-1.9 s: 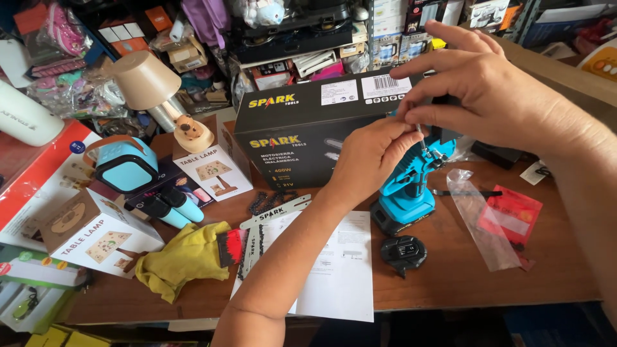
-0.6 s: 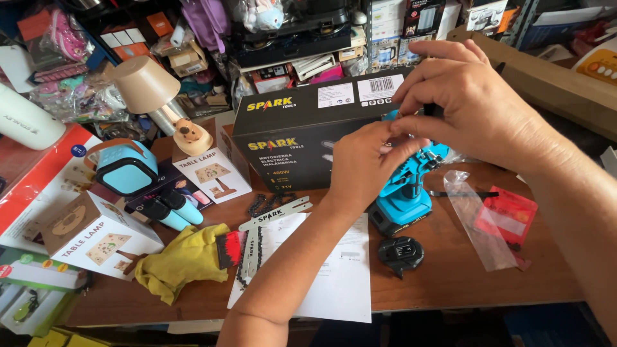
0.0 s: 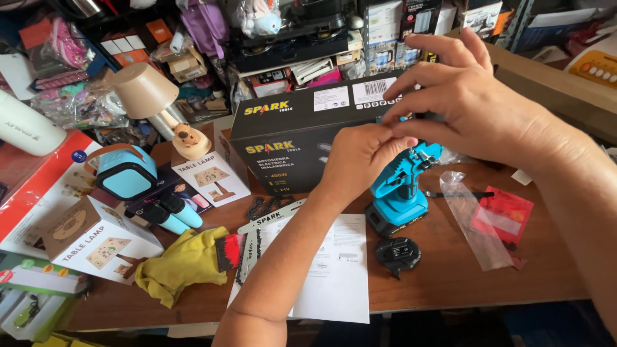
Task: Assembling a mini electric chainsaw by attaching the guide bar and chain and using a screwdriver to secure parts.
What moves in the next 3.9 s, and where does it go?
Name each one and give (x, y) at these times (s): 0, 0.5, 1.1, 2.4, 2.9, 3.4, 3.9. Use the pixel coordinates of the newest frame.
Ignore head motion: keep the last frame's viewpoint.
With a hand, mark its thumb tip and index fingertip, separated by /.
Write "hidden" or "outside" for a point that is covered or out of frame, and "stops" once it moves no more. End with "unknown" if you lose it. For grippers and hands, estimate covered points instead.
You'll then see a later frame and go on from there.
turquoise mini chainsaw body: (403, 181) (403, 178) (402, 179) (400, 163) (402, 158) stops
thin metal screwdriver tool: hidden hidden hidden (367, 136) (344, 226) (344, 244) (344, 244)
left hand: (411, 141)/(400, 150) (411, 141)/(411, 137) (403, 141)/(400, 147) (395, 154)/(379, 146) (335, 234)/(332, 237) (268, 214)/(266, 212) (271, 215)/(272, 205)
right hand: (399, 132)/(394, 123) (394, 122)/(404, 121) (389, 132)/(408, 126) (410, 157)/(441, 135) (403, 231)/(419, 212) (398, 235)/(406, 217) (408, 235)/(416, 216)

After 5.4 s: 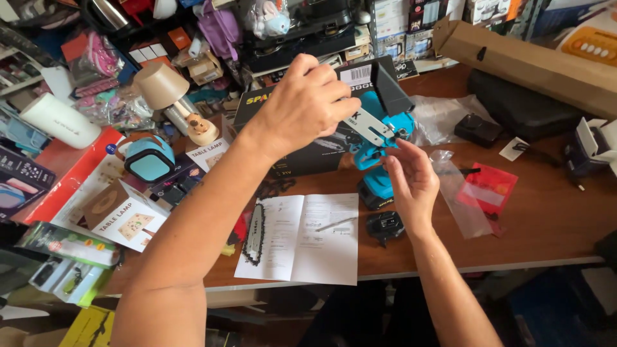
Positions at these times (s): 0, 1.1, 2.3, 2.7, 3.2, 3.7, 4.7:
bare SPARK guide bar: (362, 122) (374, 128) (367, 122) (366, 122) (360, 114) (356, 116) (365, 113)
left hand: (335, 93)/(345, 106) (371, 91)/(364, 111) (366, 85)/(361, 99) (363, 89)/(362, 101) (361, 108)/(371, 99) (358, 119)/(347, 87) (372, 123)/(333, 84)
right hand: (390, 160)/(397, 142) (402, 153)/(410, 138) (390, 144)/(403, 132) (392, 144)/(404, 132) (388, 143)/(403, 132) (393, 146)/(406, 135) (390, 144)/(407, 127)

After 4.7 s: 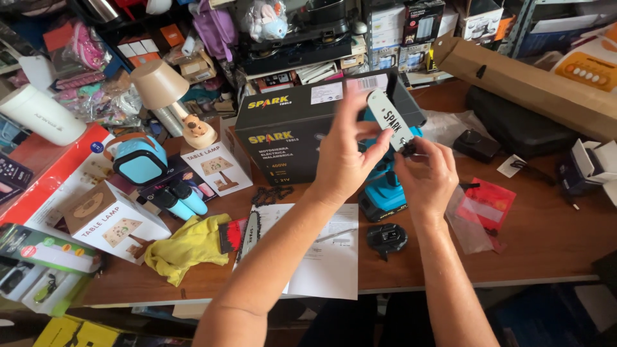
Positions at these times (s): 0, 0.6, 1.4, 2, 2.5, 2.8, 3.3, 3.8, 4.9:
bare SPARK guide bar: (389, 120) (380, 117) (374, 114) (376, 117) (375, 114) stops
left hand: (391, 130)/(355, 86) (403, 133)/(391, 113) (401, 132)/(389, 116) (400, 135)/(389, 121) (403, 135)/(387, 124) (407, 136)/(389, 132) (409, 134)/(391, 137) stops
right hand: (401, 153)/(420, 136) (397, 155)/(415, 138) (433, 95)/(410, 98) (434, 98)/(412, 101) (430, 98)/(410, 99) (430, 99)/(411, 100) (423, 102)/(408, 104) (419, 105)/(405, 102) (418, 109)/(404, 103)

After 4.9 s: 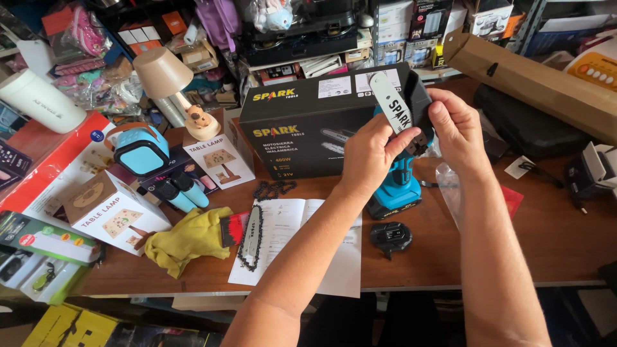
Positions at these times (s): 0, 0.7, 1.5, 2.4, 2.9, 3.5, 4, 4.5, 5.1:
turquoise mini chainsaw body: (399, 166) (399, 166) (402, 167) (396, 149) (413, 151) stops
bare SPARK guide bar: (391, 103) (395, 101) (397, 101) (360, 109) (289, 178) (309, 233) (315, 231) (313, 231) (307, 222)
left hand: (421, 131)/(400, 133) (423, 130)/(402, 135) (427, 132)/(404, 133) (361, 119)/(365, 120) (304, 196)/(304, 196) (314, 242)/(307, 232) (314, 237)/(309, 226) (309, 236)/(308, 224) (300, 230)/(302, 219)
right hand: (432, 102)/(417, 95) (435, 101)/(420, 93) (432, 109)/(425, 87) (416, 143)/(435, 109) (413, 216)/(420, 202) (409, 238)/(405, 226) stops

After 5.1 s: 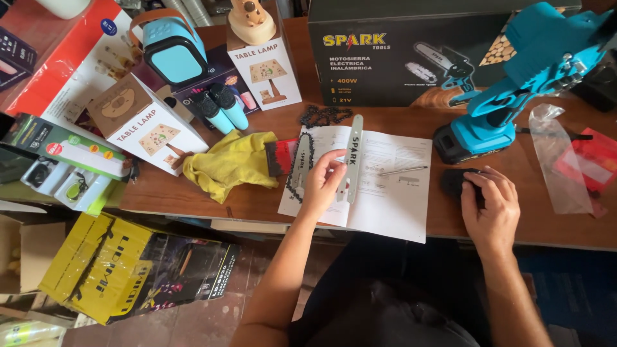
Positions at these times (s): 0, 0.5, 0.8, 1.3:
left hand: (345, 167)/(346, 154) (340, 166)/(335, 148) (338, 165)/(333, 148) (344, 168)/(342, 153)
right hand: (470, 183)/(469, 175) (467, 183)/(466, 175) (421, 173)/(413, 165) (410, 175)/(409, 169)

